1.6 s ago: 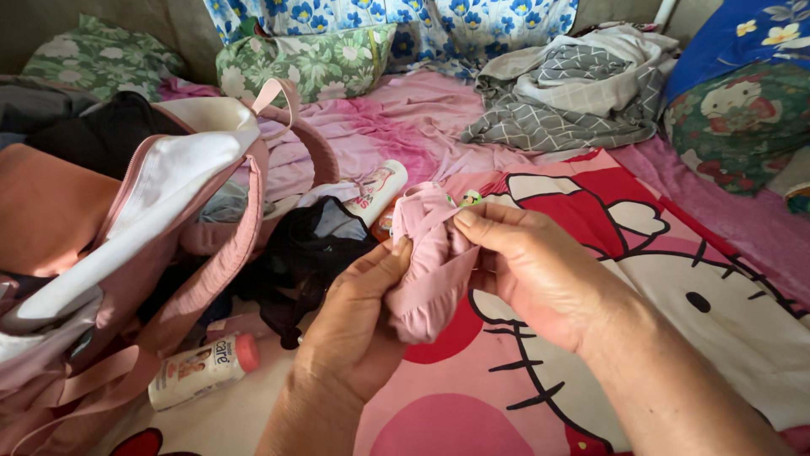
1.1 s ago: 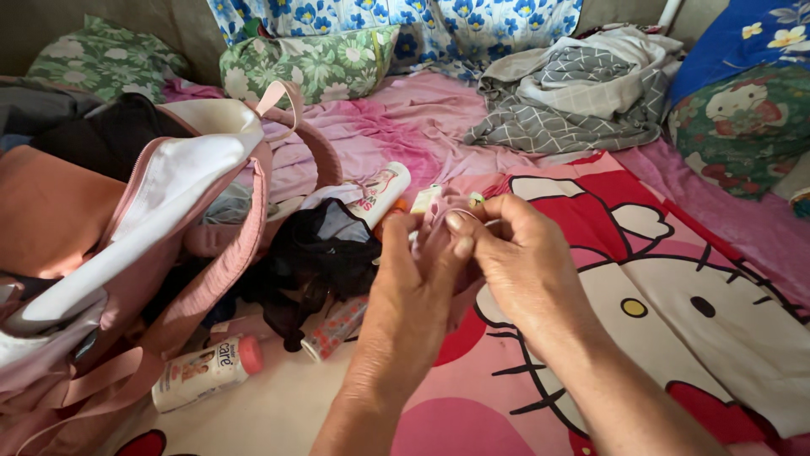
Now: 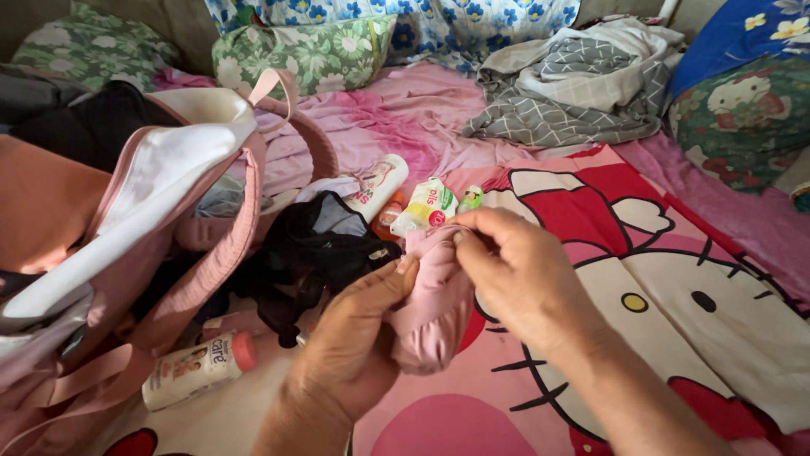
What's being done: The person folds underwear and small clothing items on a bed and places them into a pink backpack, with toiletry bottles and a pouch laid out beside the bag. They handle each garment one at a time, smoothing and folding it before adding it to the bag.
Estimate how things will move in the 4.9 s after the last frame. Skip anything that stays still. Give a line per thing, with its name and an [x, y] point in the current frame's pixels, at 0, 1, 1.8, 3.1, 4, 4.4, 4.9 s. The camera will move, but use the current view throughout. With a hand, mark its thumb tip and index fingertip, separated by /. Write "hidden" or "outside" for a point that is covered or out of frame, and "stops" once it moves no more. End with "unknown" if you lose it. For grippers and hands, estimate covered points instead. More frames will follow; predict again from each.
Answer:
pink underwear: [430, 298] [441, 256] [446, 232] [476, 256] [484, 274] [505, 296] [525, 243]
left hand: [412, 258]/[445, 251] [420, 221]/[449, 217] [437, 224]/[429, 203] [454, 244]/[482, 233] [465, 218]/[471, 225] [499, 243]/[499, 262] [503, 251]/[488, 222]
right hand: [463, 238]/[452, 236] [466, 248]/[452, 251] [458, 283]/[438, 297] [510, 235]/[480, 259] [531, 224]/[499, 240] [533, 238]/[500, 253] [562, 206]/[522, 233]

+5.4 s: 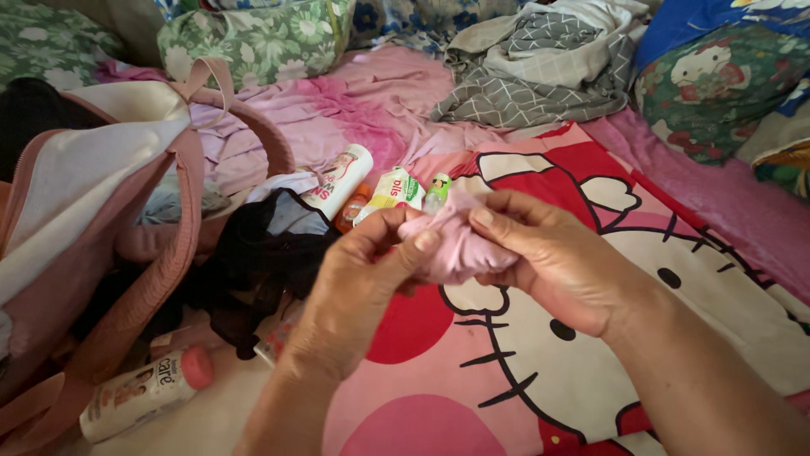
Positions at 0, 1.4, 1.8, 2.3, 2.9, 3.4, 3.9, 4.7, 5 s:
pink underwear: [453, 241] [450, 287] [447, 313] [442, 306] [409, 284] [292, 207] [16, 101] hidden hidden
pink and white backpack: [76, 228] [76, 228] [76, 228] [76, 228] [76, 228] [76, 228] [76, 228] [57, 267] [49, 265]
left hand: [430, 237]/[433, 229] [440, 274]/[429, 278] [446, 287]/[431, 302] [432, 284]/[428, 277] [396, 251]/[407, 278] [273, 158]/[279, 165] outside [64, 187]/[85, 177] [96, 194]/[116, 169]
right hand: [490, 210]/[467, 208] [455, 255]/[460, 256] [442, 269]/[452, 282] [447, 264]/[452, 264] [413, 248]/[403, 265] [270, 178]/[271, 191] [10, 67]/[4, 85] [99, 171]/[93, 161] [155, 169]/[171, 100]

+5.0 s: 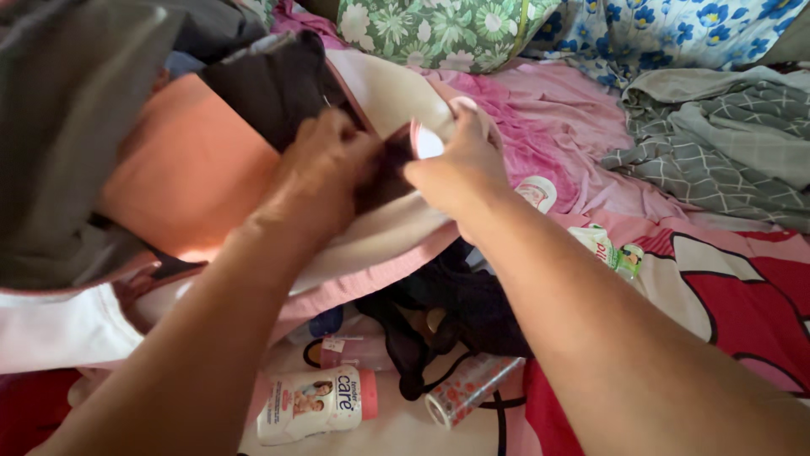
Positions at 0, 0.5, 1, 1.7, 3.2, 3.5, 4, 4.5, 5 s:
white underwear with pink trim: hidden hidden hidden [466, 209] [701, 210] [776, 251] [682, 243] [739, 226] [735, 210]
pink and white backpack: [240, 203] [239, 187] [243, 204] [346, 177] stops
left hand: [359, 170]/[384, 151] [349, 202]/[361, 181] [448, 151]/[442, 115] [525, 262]/[522, 215] outside outside outside outside outside
right hand: [416, 162]/[456, 95] [419, 154]/[419, 137] [502, 125]/[476, 150] [594, 262]/[575, 252] outside outside outside [794, 320]/[718, 309] unknown

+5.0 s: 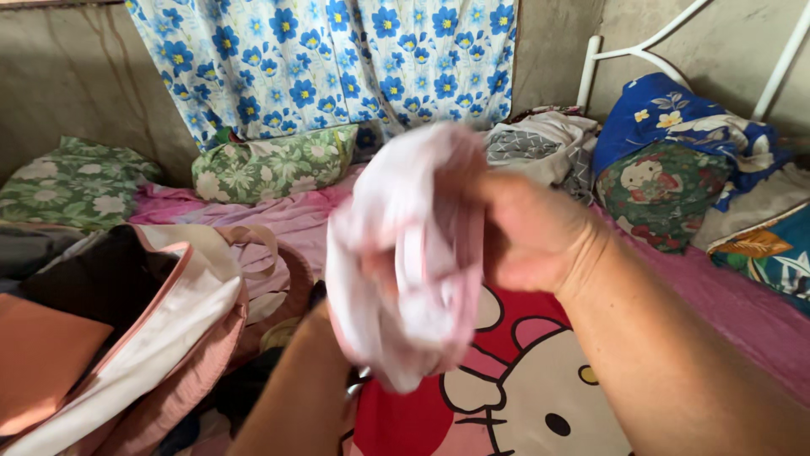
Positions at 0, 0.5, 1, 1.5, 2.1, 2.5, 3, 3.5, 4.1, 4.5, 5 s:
white underwear with pink trim: [408, 253] [422, 306] [417, 304] [409, 281] [414, 288] [407, 295] [411, 249] [419, 366] [430, 404] [436, 407] [435, 414]
left hand: [404, 256]/[424, 260] [368, 258]/[381, 265] [354, 259]/[327, 266] [244, 174]/[295, 186] [310, 249]/[298, 249] [318, 218]/[303, 236] [300, 202]/[289, 207] [324, 400]/[330, 384] outside [412, 348]/[404, 354] [414, 351]/[403, 347]
right hand: [443, 167]/[398, 188] [493, 315]/[473, 310] [469, 279]/[463, 303] [538, 176]/[482, 214] [523, 244]/[533, 238] [523, 252]/[536, 263] [525, 201]/[536, 194] [533, 372]/[529, 366] [560, 450]/[548, 434] [462, 358]/[456, 356] [428, 341]/[434, 352]

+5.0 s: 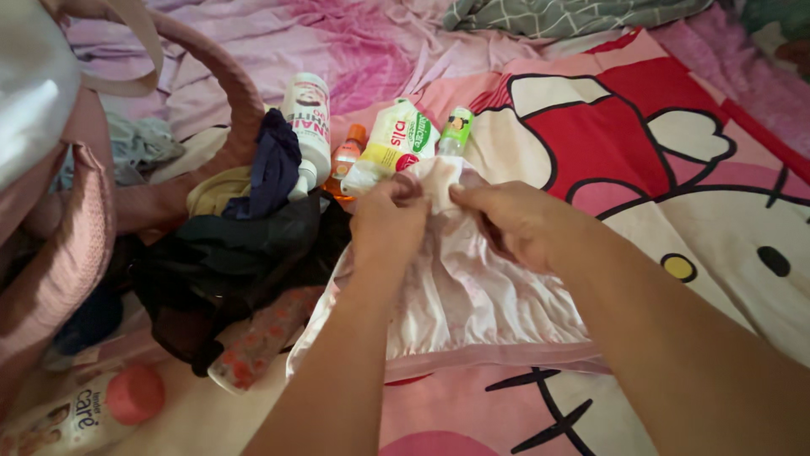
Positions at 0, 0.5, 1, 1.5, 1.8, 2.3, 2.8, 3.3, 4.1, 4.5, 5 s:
white underwear with pink trim: [449, 279] [433, 276] [436, 277] [438, 275] [440, 279] [455, 284] [419, 267] [494, 211] [496, 8] [467, 216] [492, 257]
left hand: [428, 200]/[412, 193] [398, 210]/[396, 195] [399, 185]/[388, 181] [396, 189]/[390, 180] [392, 191]/[387, 183] [441, 224]/[429, 187] [577, 322]/[539, 239] [540, 54]/[526, 103] outside [367, 250]/[404, 217] [398, 255]/[420, 258]
right hand: [449, 189]/[455, 204] [446, 190]/[446, 188] [444, 171]/[445, 188] [438, 172]/[458, 167] [444, 178]/[464, 168] [485, 205]/[491, 185] [542, 248]/[525, 258] [594, 81]/[523, 52] [623, 35]/outside [604, 213]/[590, 206] [592, 312]/[598, 301]

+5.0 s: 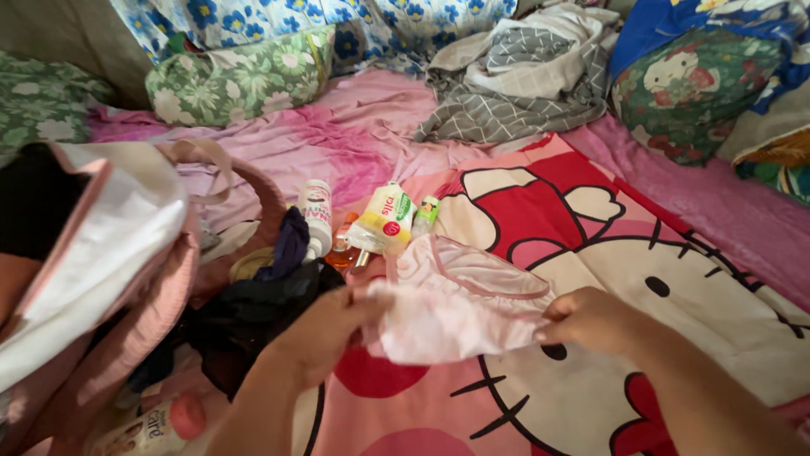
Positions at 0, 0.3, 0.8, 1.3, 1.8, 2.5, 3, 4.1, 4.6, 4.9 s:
white underwear with pink trim: [456, 301] [469, 306] [469, 309] [473, 315] [467, 327] [469, 346] [469, 334] [464, 335] [478, 332] [477, 331]
left hand: [385, 301]/[401, 304] [413, 296]/[388, 268] [404, 319]/[382, 281] [431, 276]/[426, 250] [428, 265]/[413, 252] [406, 345]/[419, 328] [407, 290]/[424, 280] [393, 321]/[378, 311] [476, 319]/[457, 281] [531, 374]/[487, 304]
right hand: [540, 340]/[546, 332] [542, 327]/[561, 334] [546, 344]/[560, 343] [504, 303]/[510, 273] [507, 300]/[521, 291] [546, 325]/[532, 315] [545, 285]/[529, 284] [546, 298]/[563, 309] [533, 314]/[561, 322] [550, 305]/[552, 313]

